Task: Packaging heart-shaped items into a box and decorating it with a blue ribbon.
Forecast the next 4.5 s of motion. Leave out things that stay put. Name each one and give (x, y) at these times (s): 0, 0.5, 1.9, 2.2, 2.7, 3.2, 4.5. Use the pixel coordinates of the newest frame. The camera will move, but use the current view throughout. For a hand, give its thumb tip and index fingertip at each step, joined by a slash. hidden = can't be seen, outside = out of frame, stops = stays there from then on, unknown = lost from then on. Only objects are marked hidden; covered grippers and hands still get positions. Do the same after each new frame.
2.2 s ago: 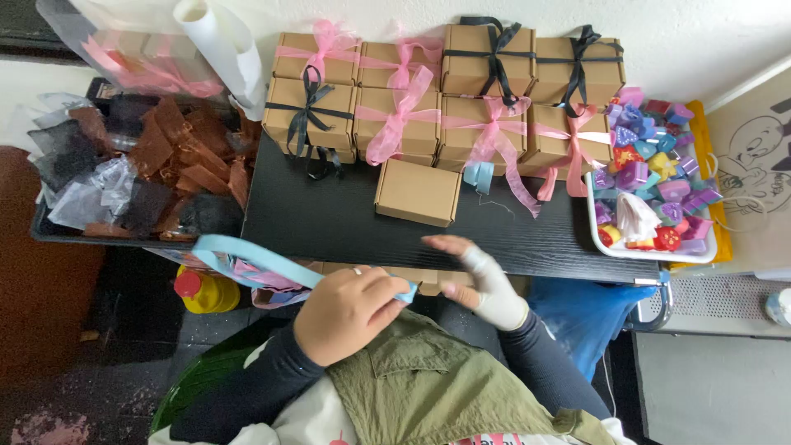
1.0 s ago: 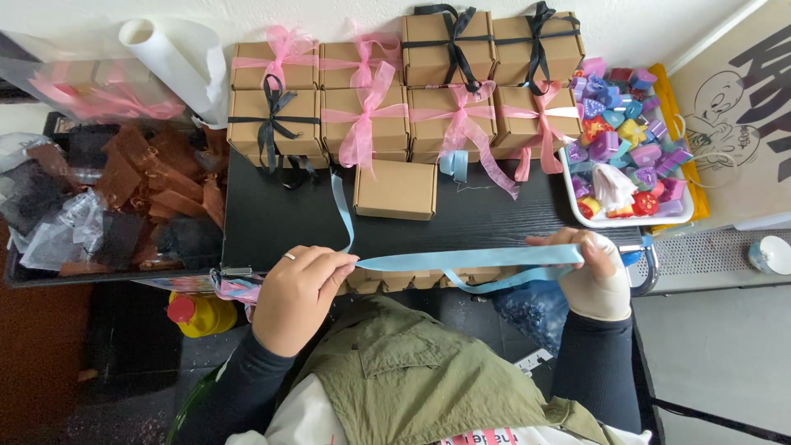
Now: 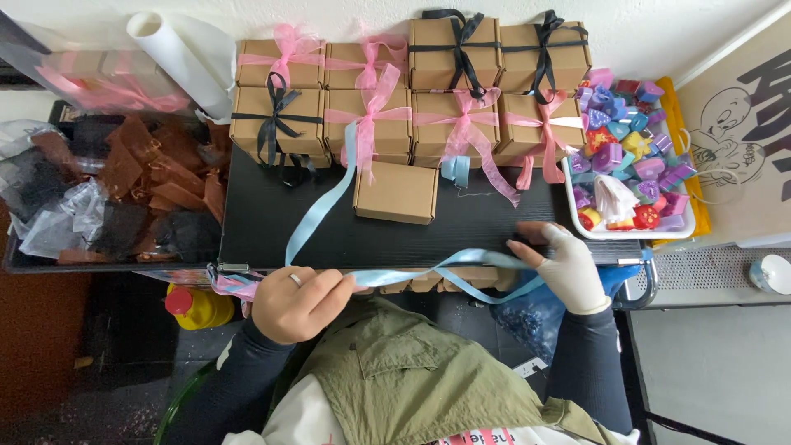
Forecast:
small brown cardboard box: (395, 193) (395, 193) (395, 193) (388, 183) (384, 179) (384, 179) (372, 248)
light blue satin ribbon: (414, 272) (393, 285) (406, 268) (386, 278) (360, 260) (379, 257) (404, 302)
left hand: (351, 287)/(351, 276) (387, 291)/(366, 284) (375, 280)/(384, 266) (336, 279)/(348, 265) (352, 268)/(348, 249) (339, 269)/(344, 249) (344, 242)/(357, 217)
right hand: (519, 240)/(524, 228) (428, 290)/(429, 303) (439, 263)/(445, 267) (403, 220)/(406, 173) (367, 291)/(362, 279) (409, 240)/(419, 254) (397, 269)/(408, 212)

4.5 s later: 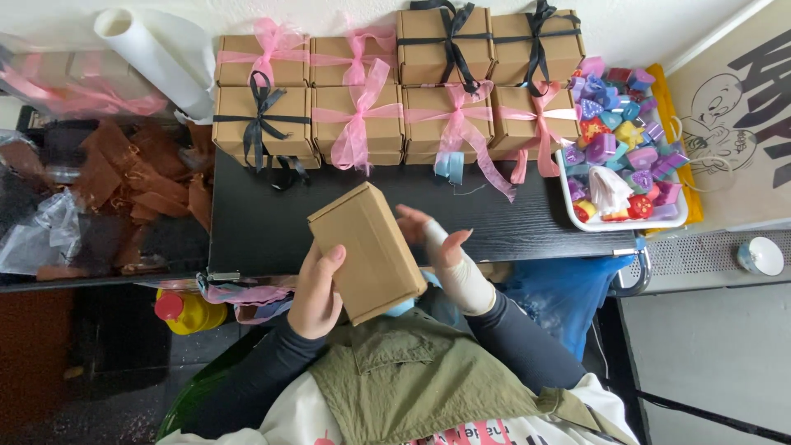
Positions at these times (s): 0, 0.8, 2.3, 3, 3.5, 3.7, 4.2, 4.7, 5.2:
small brown cardboard box: (367, 253) (374, 244) (375, 247) (369, 246) (369, 249) (377, 245) (389, 242) (399, 246) (407, 252)
light blue satin ribbon: (402, 307) (427, 234) (435, 223) (441, 231) (447, 250) (451, 254) (400, 252) (403, 262) (406, 264)
left hand: (338, 249)/(349, 221) (368, 236)/(335, 192) (406, 294)/(399, 195) (392, 299)/(417, 236) (397, 301)/(410, 237) (417, 299)/(417, 234) (424, 249)/(437, 223) (412, 240)/(400, 191) (399, 240)/(394, 188)
right hand: (393, 273)/(402, 215) (448, 228)/(449, 239) (439, 221)/(432, 234) (489, 219)/(481, 220) (509, 256)/(526, 267) (512, 254)/(504, 267) (371, 395)/(375, 366) (418, 217)/(418, 197) (413, 227)/(416, 204)

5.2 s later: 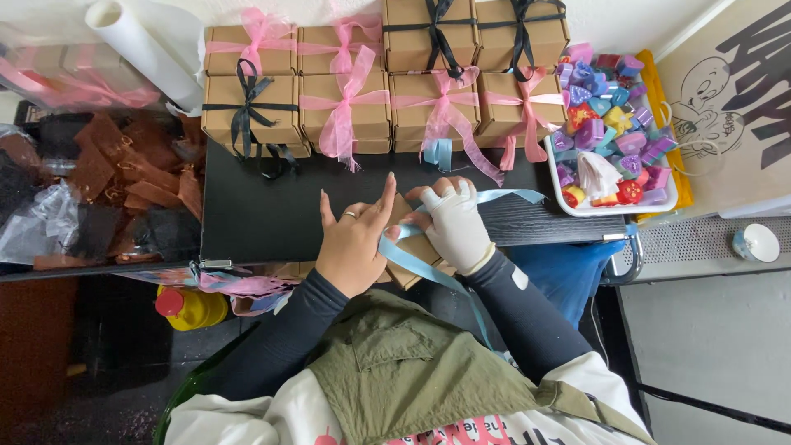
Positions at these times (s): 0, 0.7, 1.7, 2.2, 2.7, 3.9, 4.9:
small brown cardboard box: (402, 241) (413, 244) (428, 246) (423, 209) (419, 209) (384, 226) (389, 223)
light blue satin ribbon: (402, 253) (413, 259) (430, 257) (428, 268) (442, 226) (384, 232) (405, 225)
left hand: (394, 230)/(387, 177) (389, 241)/(409, 210) (364, 240)/(372, 230) (394, 275)/(405, 274) (390, 296)/(411, 274) (370, 232)/(343, 202) (418, 245)/(413, 234)
right hand: (408, 216)/(411, 193) (434, 266)/(448, 274) (470, 255)/(471, 274) (452, 234)/(431, 235) (472, 231)/(461, 246) (418, 227)/(438, 238) (425, 208)/(418, 225)

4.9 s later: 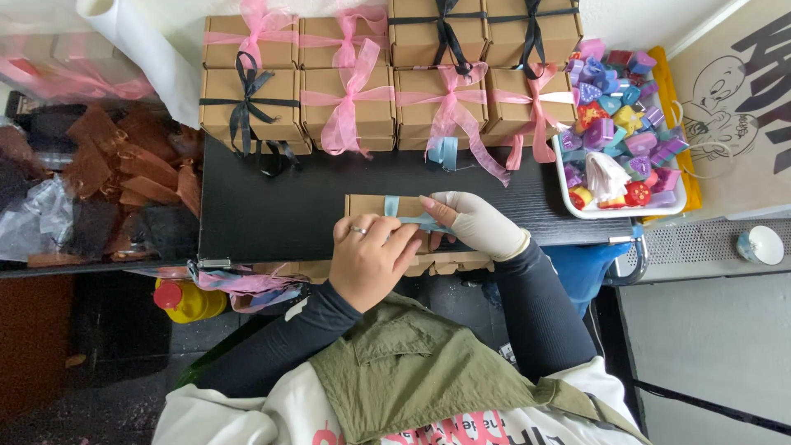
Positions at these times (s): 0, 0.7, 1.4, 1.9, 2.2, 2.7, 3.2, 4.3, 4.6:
small brown cardboard box: (387, 220) (388, 223) (386, 222) (387, 223) (391, 224) (392, 217) (393, 219) (394, 242) (394, 240)
light blue satin ribbon: (403, 221) (401, 223) (378, 223) (382, 221) (386, 223) (395, 216) (397, 209) (397, 228) (394, 221)
left hand: (416, 243)/(411, 231) (380, 236)/(375, 231) (302, 192)/(293, 186) (377, 214)/(363, 207) (370, 214)/(372, 209) (392, 231)/(383, 218) (385, 220)/(391, 192) (385, 226)/(393, 201) (386, 224)/(393, 201)
right hand: (424, 204)/(416, 221) (428, 204)/(418, 227) (429, 203)/(420, 229) (428, 205)/(418, 231) (427, 210)/(409, 223) (419, 206)/(440, 200) (431, 190)/(443, 182) (424, 231)/(427, 210) (386, 264)/(391, 236)

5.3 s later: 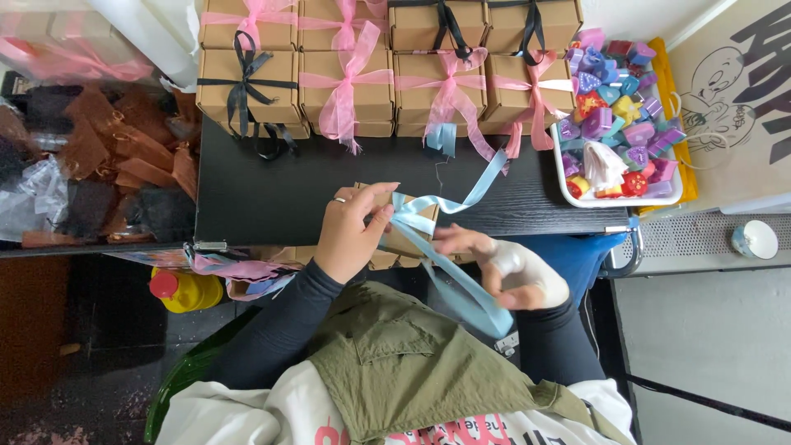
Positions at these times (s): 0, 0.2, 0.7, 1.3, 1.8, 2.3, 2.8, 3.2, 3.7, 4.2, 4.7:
small brown cardboard box: (398, 222) (400, 222) (400, 219) (400, 221) (403, 230) (407, 218) (405, 204) (400, 205) (391, 200) stops
light blue satin ribbon: (414, 225) (414, 222) (407, 227) (400, 223) (396, 230) (398, 220) (396, 204) (386, 207) (376, 204) stops
left hand: (393, 207)/(396, 188) (395, 208)/(399, 190) (400, 236)/(386, 169) (387, 231)/(361, 239) (359, 225)/(338, 233) (361, 233)/(355, 236) (364, 215)/(351, 221) (354, 250)/(350, 244) (369, 257)/(369, 252) (379, 223)/(351, 207) (348, 207)/(342, 212)
right hand: (503, 294)/(502, 294) (555, 311)/(538, 315) (420, 243)/(436, 223) (421, 227)/(430, 217) (429, 233)/(434, 218) (430, 211)/(443, 198) (437, 208)/(412, 189) (427, 214)/(389, 199) (408, 211)/(383, 191) (414, 215)/(383, 192) (407, 212)/(384, 194)

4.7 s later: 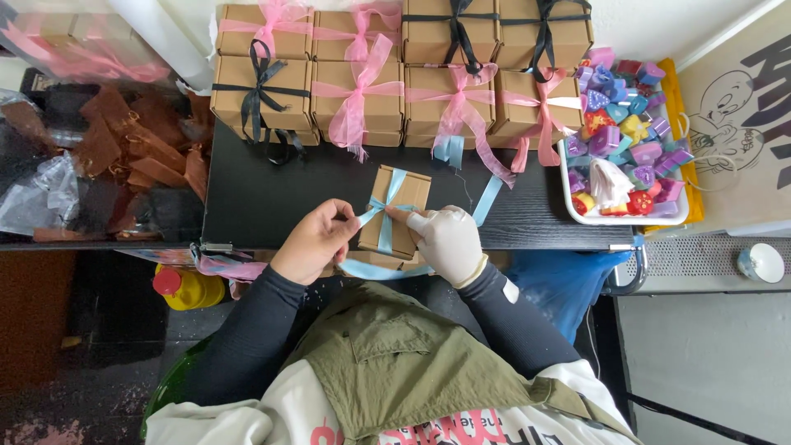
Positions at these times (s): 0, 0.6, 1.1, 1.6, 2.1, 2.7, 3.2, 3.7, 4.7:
small brown cardboard box: (394, 213) (392, 215) (396, 216) (398, 218) (403, 221) (402, 224) (399, 228) (406, 236) (407, 217)
light blue satin ribbon: (382, 211) (376, 217) (388, 219) (389, 230) (397, 233) (401, 241) (391, 231) (399, 227) (396, 218)
left hand: (355, 218)/(348, 222) (350, 246)/(355, 246) (387, 224)/(402, 195) (378, 217)/(366, 214) (378, 218)/(380, 220) (399, 231)/(393, 179) (388, 217)/(389, 210) (391, 229)/(396, 221) (347, 209)/(324, 203)
right hand: (412, 225)/(390, 206) (417, 226)/(387, 207) (415, 231)/(404, 219) (422, 231)/(405, 216) (428, 222)/(446, 221) (400, 211)/(393, 218) (401, 252)/(414, 253) (406, 228)/(420, 220) (440, 209)/(451, 224)

